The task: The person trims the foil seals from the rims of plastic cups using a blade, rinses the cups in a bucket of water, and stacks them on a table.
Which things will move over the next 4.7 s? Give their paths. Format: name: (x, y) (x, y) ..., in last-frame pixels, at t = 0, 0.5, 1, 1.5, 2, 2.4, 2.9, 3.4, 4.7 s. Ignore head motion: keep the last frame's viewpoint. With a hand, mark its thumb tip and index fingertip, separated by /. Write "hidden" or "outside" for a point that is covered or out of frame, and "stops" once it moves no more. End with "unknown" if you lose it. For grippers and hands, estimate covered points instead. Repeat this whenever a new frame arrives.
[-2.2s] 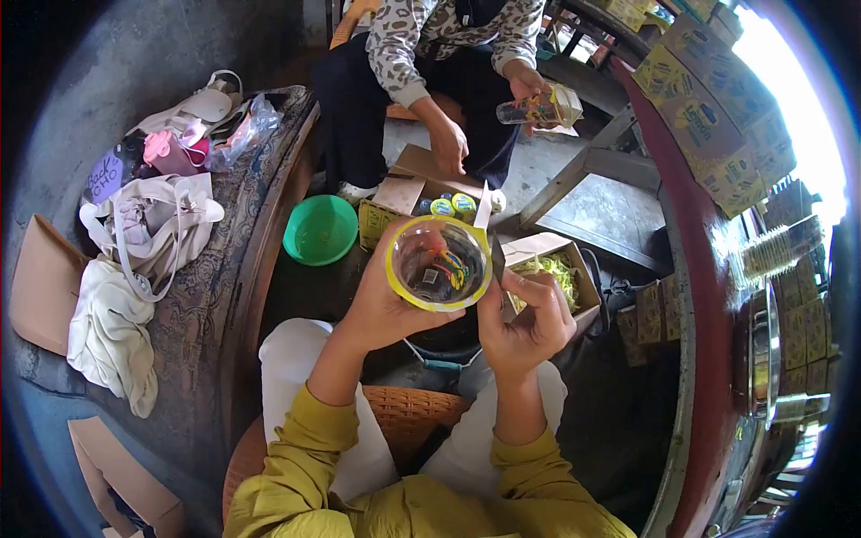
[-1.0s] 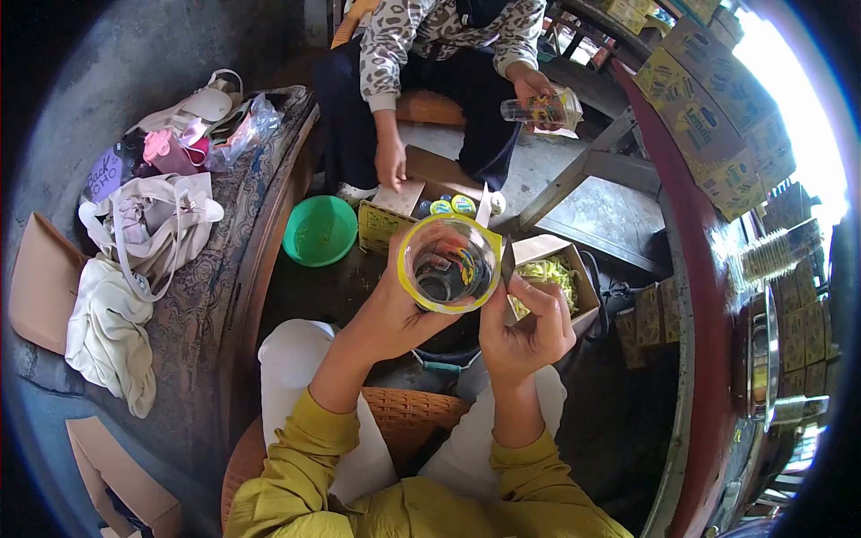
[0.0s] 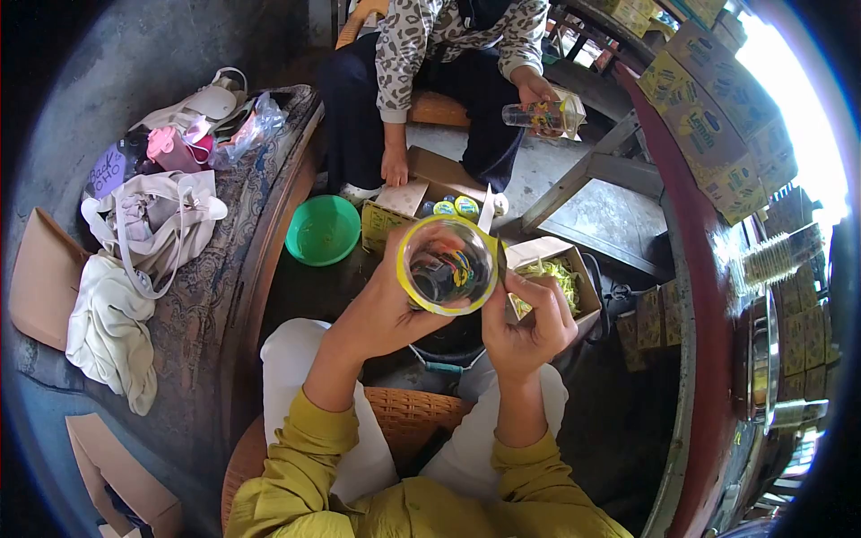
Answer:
clear plastic cup with yellow rim: (447, 266) (445, 269) (446, 274) (450, 281) (459, 281) (459, 269) (457, 270) (463, 271) (460, 262)
small metal blade: (502, 262) (510, 265) (508, 266) (513, 268) (525, 267) (520, 269) (514, 272) (529, 267) (521, 269)
left hand: (464, 311)/(444, 225) (466, 320)/(451, 229) (464, 325)/(453, 234) (466, 336)/(462, 245) (479, 331)/(460, 248) (479, 314)/(459, 234) (480, 319)/(457, 238) (481, 323)/(465, 238) (474, 309)/(462, 229)
right hand: (498, 277)/(509, 276) (502, 280)/(517, 281) (500, 281)/(514, 282) (505, 286)/(521, 286) (512, 284)/(529, 284) (510, 284)/(528, 287) (504, 284)/(519, 292) (515, 281)/(531, 284) (511, 281)/(528, 284)

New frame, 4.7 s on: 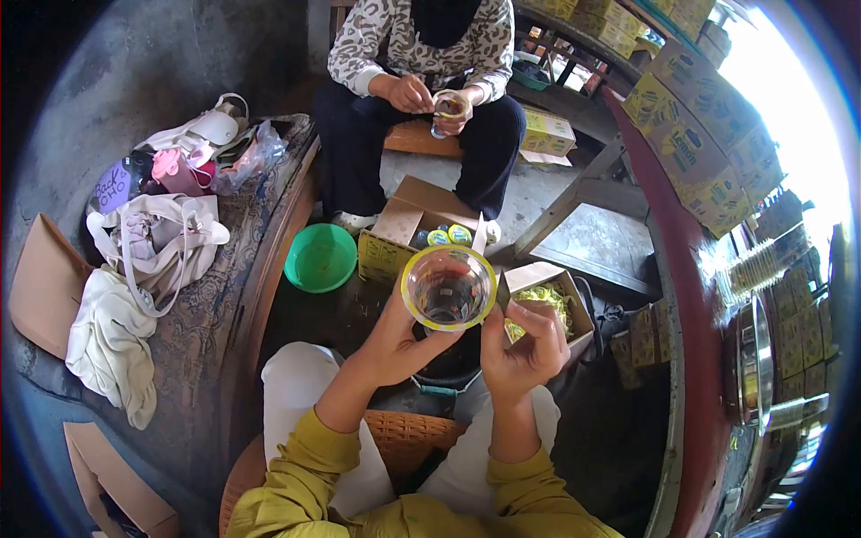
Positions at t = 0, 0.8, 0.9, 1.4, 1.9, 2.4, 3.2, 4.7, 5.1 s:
clear plastic cup with yellow rim: (448, 288) (436, 292) (436, 293) (441, 298) (442, 300) (445, 301) (443, 305) (437, 327) (434, 332)
small metal blade: (503, 293) (511, 302) (503, 307) (499, 303) (509, 301) (503, 299) (503, 303) (489, 304) (484, 306)

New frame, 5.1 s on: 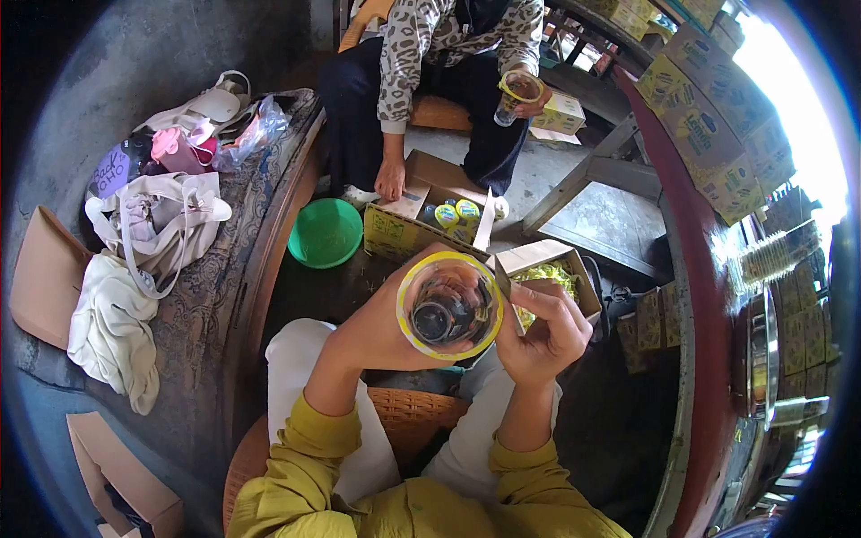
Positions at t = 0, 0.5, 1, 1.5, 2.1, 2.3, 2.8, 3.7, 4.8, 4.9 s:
clear plastic cup with yellow rim: (448, 307) (454, 267) (455, 269) (459, 290) (446, 292) (440, 286) (448, 297) (443, 300) (444, 284) (448, 286)
small metal blade: (502, 280) (523, 274) (514, 274) (521, 275) (505, 280) (500, 278) (506, 275) (495, 276) (504, 271) (505, 269)
left hand: (471, 356)/(472, 276) (470, 316)/(455, 228) (481, 316)/(463, 232) (477, 340)/(476, 259) (473, 346)/(470, 266) (478, 332)/(466, 258) (477, 345)/(471, 271) (457, 352)/(456, 269) (468, 332)/(466, 248) (466, 333)/(465, 249)

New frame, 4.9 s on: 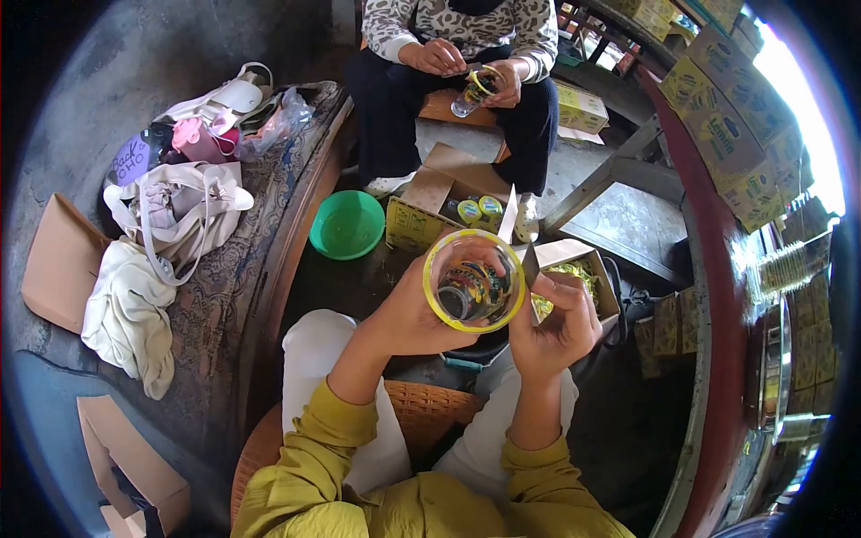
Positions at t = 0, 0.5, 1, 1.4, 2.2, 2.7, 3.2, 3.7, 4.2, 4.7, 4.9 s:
small metal blade: (530, 266) (524, 276) (527, 277) (536, 272) (535, 273) (539, 271) (528, 273) (541, 269) (540, 273) (547, 277) (538, 273)
left hand: (488, 329)/(490, 245) (486, 320)/(468, 228) (492, 307)/(482, 239) (492, 327)/(496, 248) (502, 318)/(476, 226) (498, 327)/(485, 236) (492, 322)/(476, 231) (493, 329)/(488, 244) (501, 314)/(492, 235) stops
right hand: (518, 280)/(535, 280) (514, 285)/(530, 289) (517, 281)/(531, 289) (525, 282)/(542, 285) (521, 283)/(536, 288) (524, 283)/(541, 287) (518, 284)/(533, 288) (526, 283)/(543, 286) (523, 284)/(542, 287) (529, 288)/(552, 293) (522, 286)/(540, 289)

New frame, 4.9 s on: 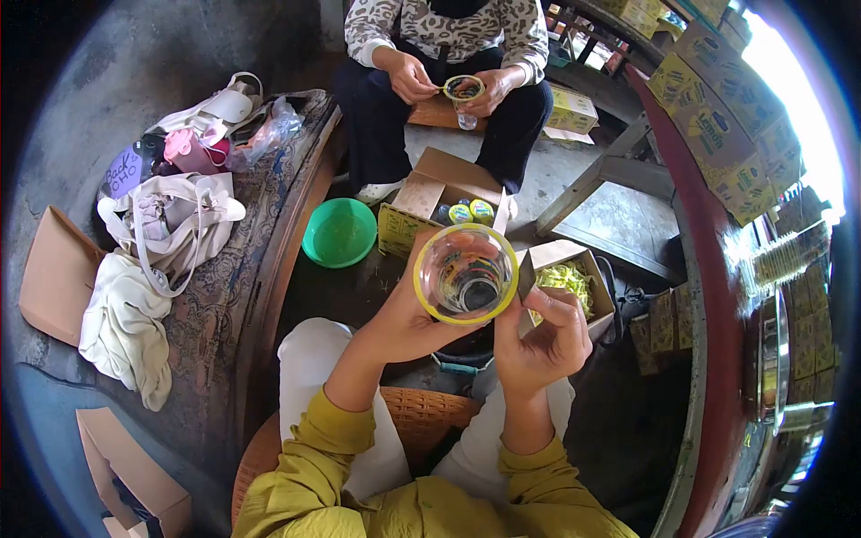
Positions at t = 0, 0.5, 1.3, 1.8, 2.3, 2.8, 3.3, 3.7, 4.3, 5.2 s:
clear plastic cup with yellow rim: (467, 276) (468, 281) (463, 278) (433, 250) (433, 240) (441, 244) (455, 283) (437, 288) (455, 306) (477, 296)
small metal blade: (526, 276) (530, 274) (537, 268) (595, 254) (586, 270) (596, 266) (570, 334) (588, 366) (580, 361) (574, 347)
left hand: (488, 320)/(476, 240) (482, 324)/(480, 247) (480, 322)/(478, 245) (444, 278)/(433, 222) (436, 265)/(422, 222) (440, 269)/(429, 222) (457, 294)/(450, 257) (425, 306)/(415, 274) (437, 308)/(437, 288) (454, 292)/(460, 268)
right hand: (510, 289)/(528, 292) (514, 286)/(532, 292) (522, 282)/(540, 284) (593, 258)/(600, 252) (586, 277)/(596, 262) (593, 268)/(613, 261) (570, 344)/(580, 325) (587, 386)/(596, 358) (582, 385)/(589, 355) (580, 360)/(581, 336)

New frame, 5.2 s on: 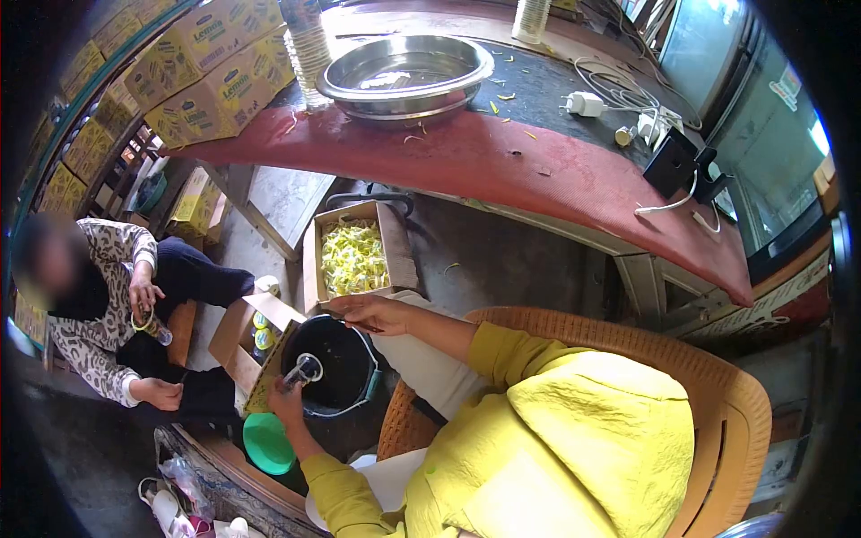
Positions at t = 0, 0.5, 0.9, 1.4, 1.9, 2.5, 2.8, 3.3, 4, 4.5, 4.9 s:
clear plastic cup with yellow rim: (301, 373) (259, 339) (173, 225) (188, 4) outside outside outside (299, 15) (299, 15) hidden hidden
small metal blade: (336, 316) (340, 313) (359, 318) (354, 318) (357, 315) (355, 321) (359, 322) (358, 324) (348, 328) (321, 361) (324, 372)
left hand: (299, 386)/(282, 378) (247, 374)/(258, 363) (149, 280)/(165, 268) outside/(166, 1) outside outside outside (207, 412)/(313, 369) outside (227, 410)/(232, 408) (238, 402)/(243, 405)
right hand: (346, 314)/(332, 303) (346, 318)/(330, 305) (356, 317)/(337, 303) (353, 314)/(336, 301) (353, 312)/(336, 297) (350, 316)/(333, 302) (352, 317)/(334, 302) (347, 318)/(331, 306) (346, 327)/(331, 311) (322, 365)/(308, 345) (331, 371)/(313, 366)

